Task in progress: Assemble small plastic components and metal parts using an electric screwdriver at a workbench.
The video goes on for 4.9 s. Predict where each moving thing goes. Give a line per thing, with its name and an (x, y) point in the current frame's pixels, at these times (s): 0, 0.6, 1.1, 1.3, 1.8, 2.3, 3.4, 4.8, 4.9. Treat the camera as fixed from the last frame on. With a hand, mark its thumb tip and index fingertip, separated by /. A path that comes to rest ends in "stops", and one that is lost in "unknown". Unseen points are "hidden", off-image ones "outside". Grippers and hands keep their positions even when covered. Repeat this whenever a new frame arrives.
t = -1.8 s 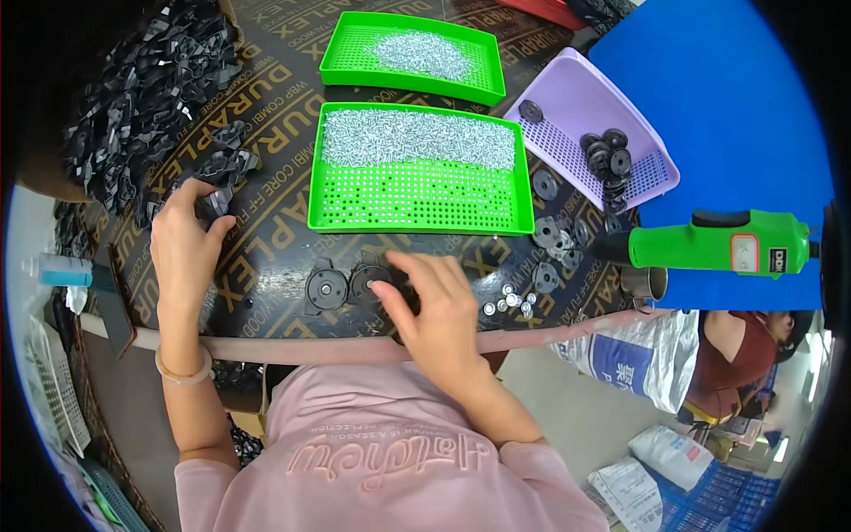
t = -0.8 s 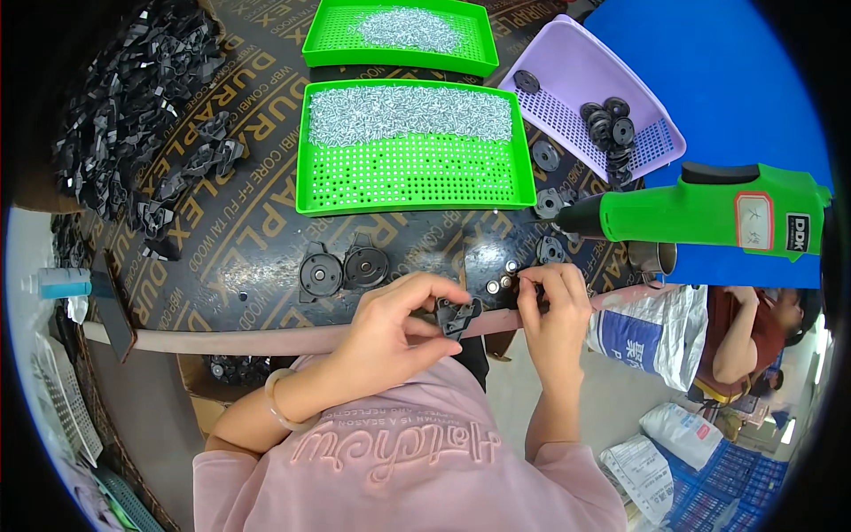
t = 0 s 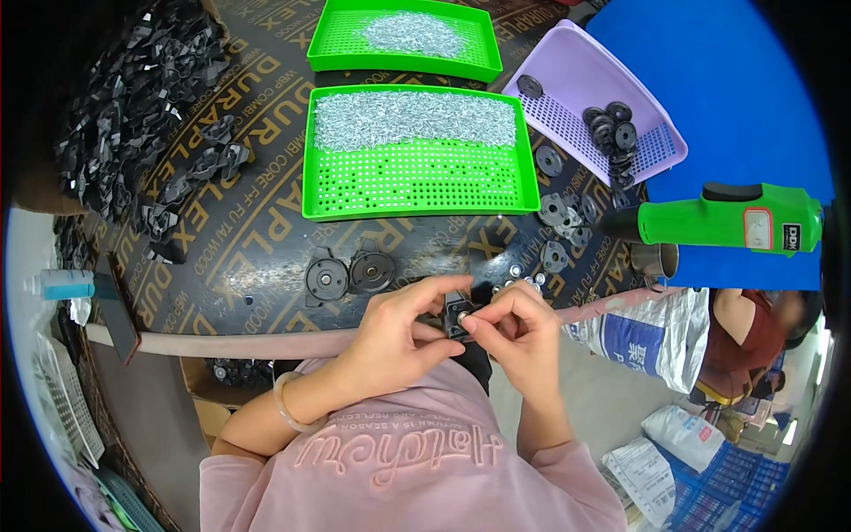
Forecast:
black plastic bracket: (456, 315) (461, 315) (463, 315) (455, 315) (460, 317) (437, 319) (410, 285) stops
black plastic bracket: hidden hidden hidden hidden hidden hidden (351, 361) (427, 347) (428, 347)
black round disc: (556, 255) (554, 258) (552, 283) (475, 316) (465, 320) (441, 316) (411, 286) stops
small silver bearing: hidden hidden hidden hidden hidden hidden (510, 278) (435, 350) (434, 347)
left hand: (453, 348)/(467, 280) (453, 344)/(462, 279) (450, 343)/(466, 274) (448, 343)/(464, 275) (451, 345)/(469, 278) (445, 338)/(450, 288) (353, 325)/(340, 327) (428, 373)/(448, 310) (431, 372)/(447, 310)
right hand: (466, 320)/(479, 317) (554, 271)/(574, 252) (548, 288)/(569, 279) (493, 332)/(497, 321) (479, 338)/(480, 331) (461, 325)/(472, 303) (518, 281)/(525, 274) (436, 353)/(446, 340) (434, 350)/(444, 338)

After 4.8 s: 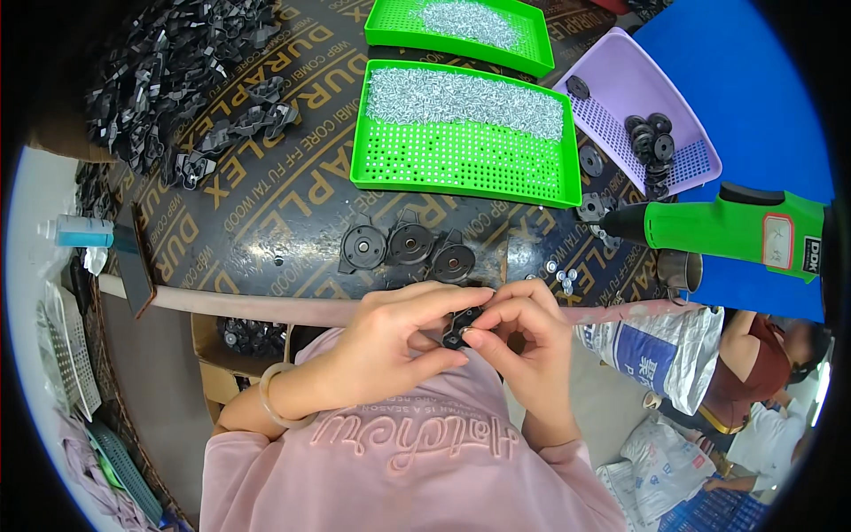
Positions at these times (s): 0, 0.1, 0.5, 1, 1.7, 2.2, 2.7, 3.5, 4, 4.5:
black plastic bracket: (460, 327) (461, 327) (463, 327) (477, 334) (465, 325) (473, 315) (476, 316) (482, 305) (480, 243) (481, 242)
black round disc: hidden hidden hidden (595, 208) (589, 215) (567, 310) (481, 322) (485, 308) (480, 244) (481, 244)
left hand: (457, 354)/(486, 291) (460, 353)/(486, 291) (466, 365)/(475, 296) (465, 372)/(485, 303) (452, 368)/(478, 286) (457, 347)/(474, 273) (468, 348)/(470, 273) (446, 326)/(445, 282) (191, 158)/(187, 122) (190, 169)/(177, 158)
right hand: (466, 335)/(479, 322) (465, 332)/(478, 319) (472, 335)/(485, 312) (504, 326)/(505, 302) (590, 223)/(595, 202) (573, 303)/(583, 288) (493, 305)/(507, 309) (499, 299)/(504, 288) (491, 241)/(503, 230) (566, 293)/(577, 280)

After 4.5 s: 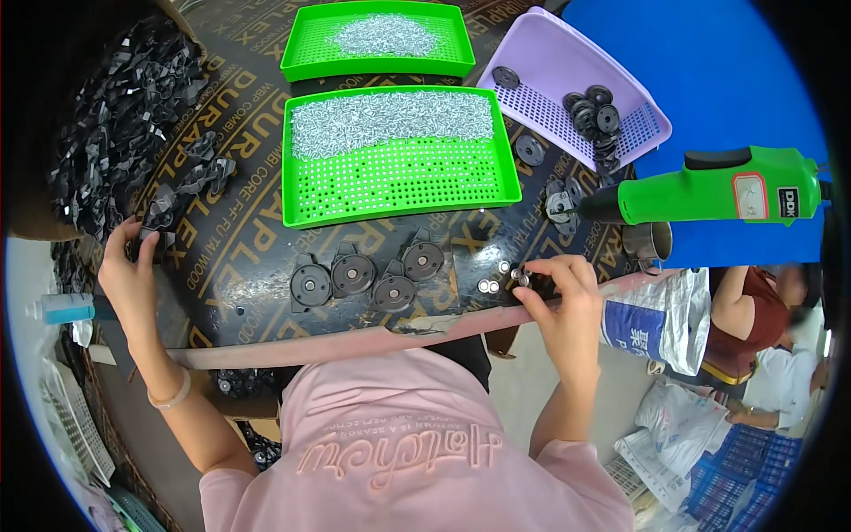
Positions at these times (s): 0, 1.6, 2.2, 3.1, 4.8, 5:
black plastic bracket: (137, 245) (415, 349) (424, 356) (414, 347) stops
black round disc: hidden hidden hidden (558, 195) (420, 342) (417, 345)
small silver bearing: (523, 279) (424, 363) (433, 360) (417, 347) hidden hidden
left hand: (149, 234)/(136, 225) (402, 376)/(408, 332) (415, 378)/(420, 319) (401, 375)/(408, 306) (417, 373)/(412, 300) (415, 368)/(412, 306)
right hand: (528, 289)/(537, 274) (428, 366)/(433, 354) (434, 362)/(449, 347) (561, 217)/(577, 205) (445, 323)/(442, 314) (436, 327)/(441, 315)

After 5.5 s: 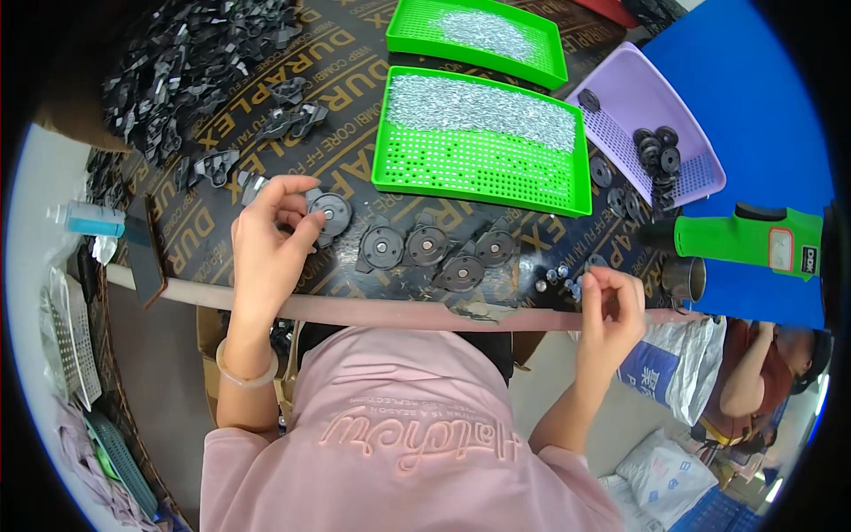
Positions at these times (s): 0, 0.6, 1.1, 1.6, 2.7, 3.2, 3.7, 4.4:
black plastic bracket: (253, 185) (252, 184) (253, 196) (379, 284) (469, 322) (470, 324) (464, 324) (471, 347)
black round disc: (596, 265) (596, 265) (596, 265) (596, 265) (596, 265) (596, 265) (599, 269) (609, 288)
small silver bearing: hidden (551, 274) (556, 275) (554, 277) (474, 327) (471, 327) (464, 327) (472, 349)
left hand: (318, 214)/(314, 185) (268, 181)/(245, 165) (251, 207)/(245, 184) (363, 306)/(392, 306) (465, 358)/(473, 282) (463, 361)/(471, 281) (455, 361)/(467, 280) (459, 381)/(481, 309)
right hand: (588, 278)/(593, 275) (559, 282)/(571, 273) (567, 280)/(576, 274) (560, 286)/(571, 287) (475, 327)/(486, 315) (560, 308)/(570, 291) (595, 286)/(612, 259) (603, 296)/(613, 288)

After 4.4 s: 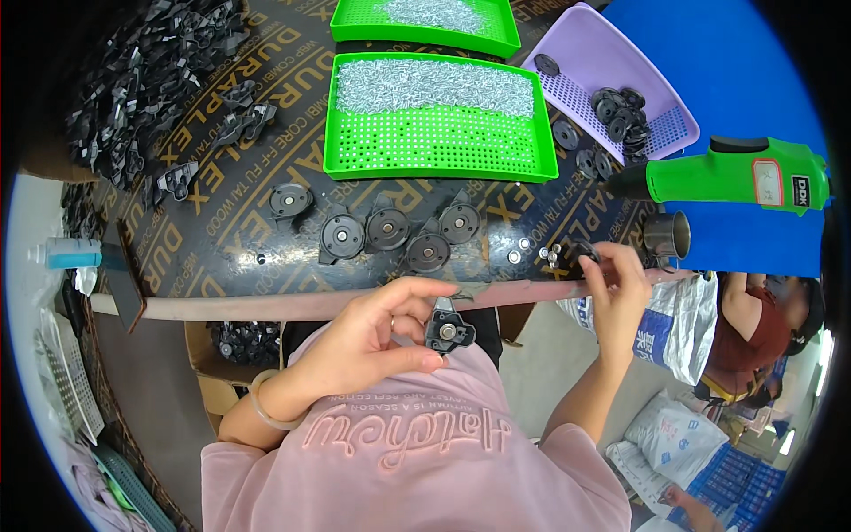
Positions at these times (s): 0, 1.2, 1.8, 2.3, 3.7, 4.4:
black plastic bracket: (448, 329) (446, 328) (442, 332) (428, 323) (289, 266) (292, 258)
black round disc: (588, 253) (453, 326) (450, 332) (432, 323) (290, 266) (292, 258)
left hand: (439, 366)/(453, 289) (451, 359)/(461, 293) (448, 371)/(457, 295) (428, 337)/(437, 287) (274, 265)/(267, 235) (280, 254)/(269, 229)
right hand: (583, 262)/(592, 252) (473, 352)/(473, 342) (458, 357)/(467, 344) (445, 353)/(447, 340) (538, 253)/(546, 241) (585, 252)/(592, 240)

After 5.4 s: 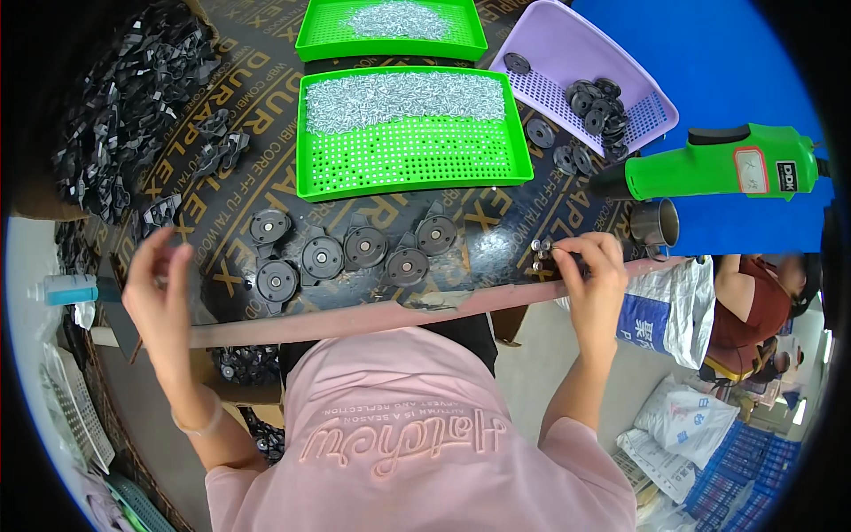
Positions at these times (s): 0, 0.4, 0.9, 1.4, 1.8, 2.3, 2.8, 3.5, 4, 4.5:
black plastic bracket: hidden hidden (182, 155) (384, 334) (423, 327) (433, 328) (419, 325) (439, 323) stops
black round disc: hidden hidden hidden (576, 163) (576, 163) (576, 163) (586, 155) (546, 299) (431, 339) (429, 333)
small silver bearing: (548, 246) (540, 257) (528, 272) (512, 291) (436, 335) (437, 329) (422, 326) (440, 324) hidden hidden
left hand: (187, 248)/(173, 227) (172, 181)/(161, 160) (172, 170)/(170, 147) (363, 360)/(363, 310) (421, 349)/(420, 297) (430, 352)/(432, 298) (412, 348)/(412, 284) (433, 366)/(435, 278) (435, 370)/(437, 284) (443, 359)/(435, 280)
right hand: (557, 255)/(563, 250) (586, 255)/(590, 259) (598, 254)/(595, 250) (515, 301)/(526, 276) (437, 341)/(446, 325) (438, 335)/(453, 317) (594, 171)/(593, 152) (551, 308)/(555, 290) (469, 343)/(463, 336) (470, 341)/(460, 333)

